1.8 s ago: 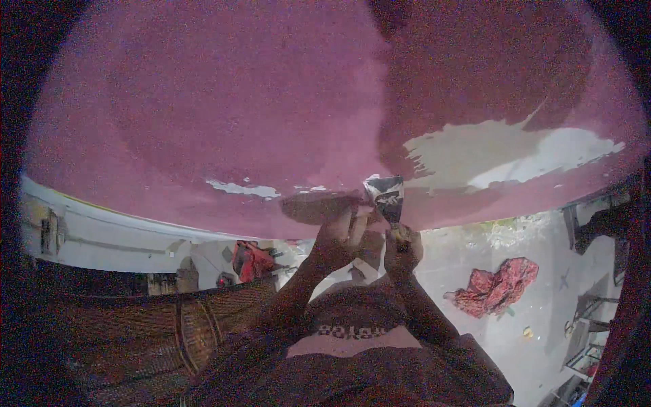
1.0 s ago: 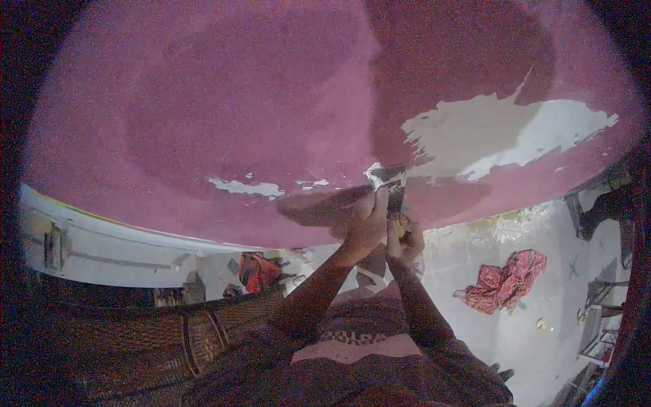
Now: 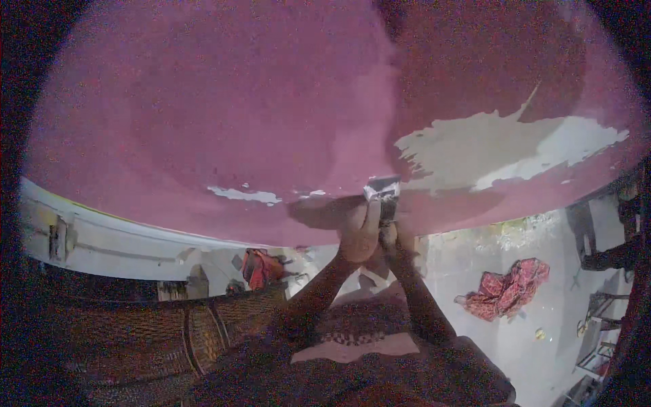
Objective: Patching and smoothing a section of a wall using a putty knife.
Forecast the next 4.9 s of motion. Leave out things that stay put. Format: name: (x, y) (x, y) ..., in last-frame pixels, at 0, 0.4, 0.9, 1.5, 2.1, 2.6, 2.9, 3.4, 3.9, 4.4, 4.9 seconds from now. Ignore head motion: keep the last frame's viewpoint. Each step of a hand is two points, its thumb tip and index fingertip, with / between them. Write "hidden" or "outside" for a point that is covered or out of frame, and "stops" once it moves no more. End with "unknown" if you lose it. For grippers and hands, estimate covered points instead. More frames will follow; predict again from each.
metal putty knife: (388, 207) (380, 206) (383, 205) (384, 205) (382, 201) (385, 199) (384, 198) (383, 185) (386, 196) (411, 195) (411, 192)
left hand: (370, 207)/(372, 211) (360, 221)/(361, 208) (371, 202)/(376, 201) (373, 202)/(374, 197) (391, 205)/(382, 199) (389, 208)/(384, 204) (388, 211)/(380, 201) (387, 198)/(372, 184) (380, 188)/(389, 205) (316, 216)/(309, 196) (345, 199)/(311, 167)
right hand: (383, 227)/(383, 220) (381, 226)/(379, 222) (379, 230)/(373, 225) (375, 228)/(382, 216) (371, 237)/(382, 218) (364, 246)/(374, 232) (364, 237)/(375, 215) (362, 226)/(381, 201) (369, 223)/(381, 211) (423, 218)/(426, 214) (431, 214)/(435, 217)

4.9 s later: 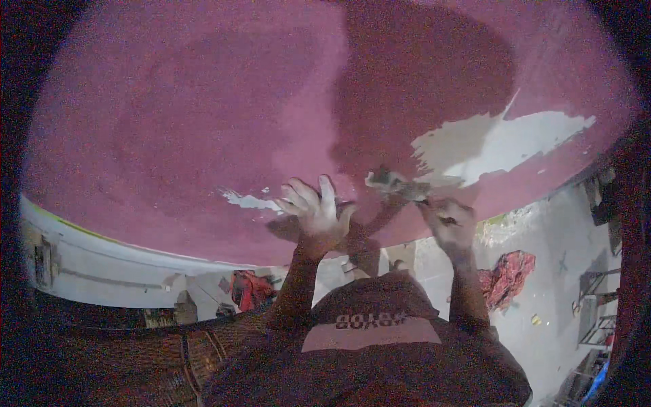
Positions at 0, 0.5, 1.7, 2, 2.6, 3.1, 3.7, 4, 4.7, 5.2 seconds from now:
metal putty knife: (413, 191) (419, 184) (407, 175) (413, 175) (394, 182) (403, 176) (398, 186) (402, 179) (394, 186) (392, 187)
left hand: (351, 205)/(319, 176) (335, 197)/(315, 169) (315, 156)/(335, 121) (317, 153)/(339, 120) (317, 155)/(338, 121) (324, 163)/(348, 132) stops
right hand: (432, 209)/(436, 211) (443, 197)/(449, 196) (432, 188)/(437, 175) (431, 184)/(434, 167) (424, 185)/(426, 170) (433, 181)/(434, 167) (420, 186)/(415, 178) (427, 192)/(431, 184) (423, 198)/(426, 187) (415, 198)/(413, 188)

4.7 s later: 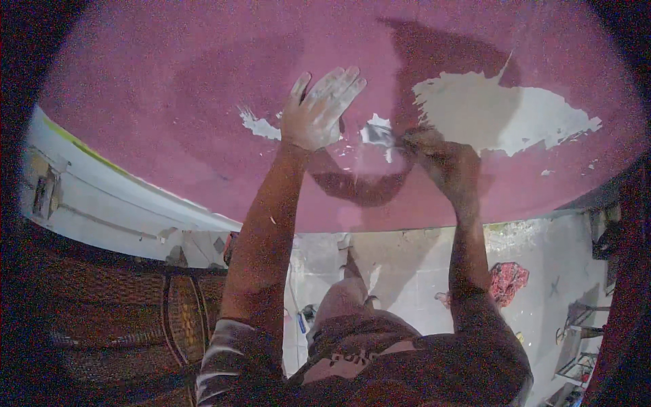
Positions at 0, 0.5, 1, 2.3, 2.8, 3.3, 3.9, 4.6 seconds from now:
metal putty knife: (397, 140) (395, 143) (393, 147) (405, 163) (404, 167) (407, 157) (401, 152) (411, 150)
left hand: (336, 110)/(358, 83) (335, 111)/(360, 82) (335, 111)/(357, 84) (315, 160)/(308, 133) (316, 177)/(309, 146) (329, 179)/(306, 144) (342, 172)/(333, 124) (329, 163)/(315, 125)
right hand: (423, 156)/(427, 147) (416, 156)/(415, 147) (415, 168)/(414, 159) (414, 179)/(423, 192) (411, 184)/(417, 193) (414, 174)/(422, 184) (417, 165)/(423, 168) (431, 164)/(437, 165)

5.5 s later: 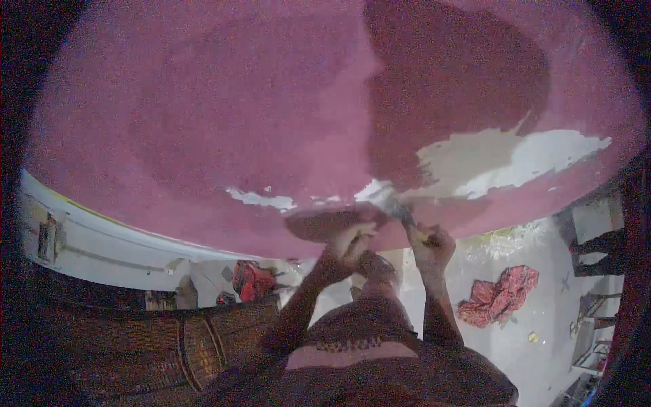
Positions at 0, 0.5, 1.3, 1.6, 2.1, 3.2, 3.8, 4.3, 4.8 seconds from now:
metal putty knife: (404, 214) (395, 210) (396, 207) (405, 211) (395, 223) (404, 206) (398, 209) (481, 200) (472, 199)
left hand: (364, 239)/(370, 227) (369, 237)/(378, 229) (306, 217)/(310, 198) (300, 222)/(305, 204) (318, 234)/(316, 208) (323, 242)/(303, 207) (344, 259)/(330, 221) (349, 250)/(331, 209) (388, 224)/(364, 187)
right hand: (409, 225)/(419, 227) (408, 224)/(419, 228) (416, 223)/(425, 222) (416, 224)/(426, 224) (394, 228)/(403, 229) (403, 229)/(407, 234) (400, 228)/(403, 230) (497, 219)/(505, 218) (489, 211)/(496, 212)

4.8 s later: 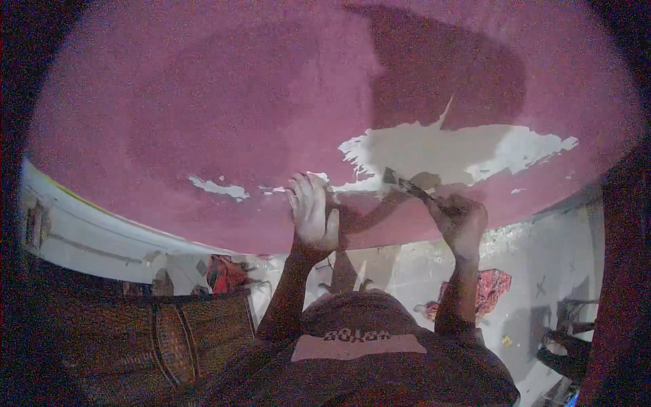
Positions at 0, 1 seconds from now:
metal putty knife: (414, 190) (351, 206)
left hand: (332, 210)/(310, 175) (329, 209)/(332, 196)
right hand: (430, 202)/(440, 204) (359, 221)/(354, 210)

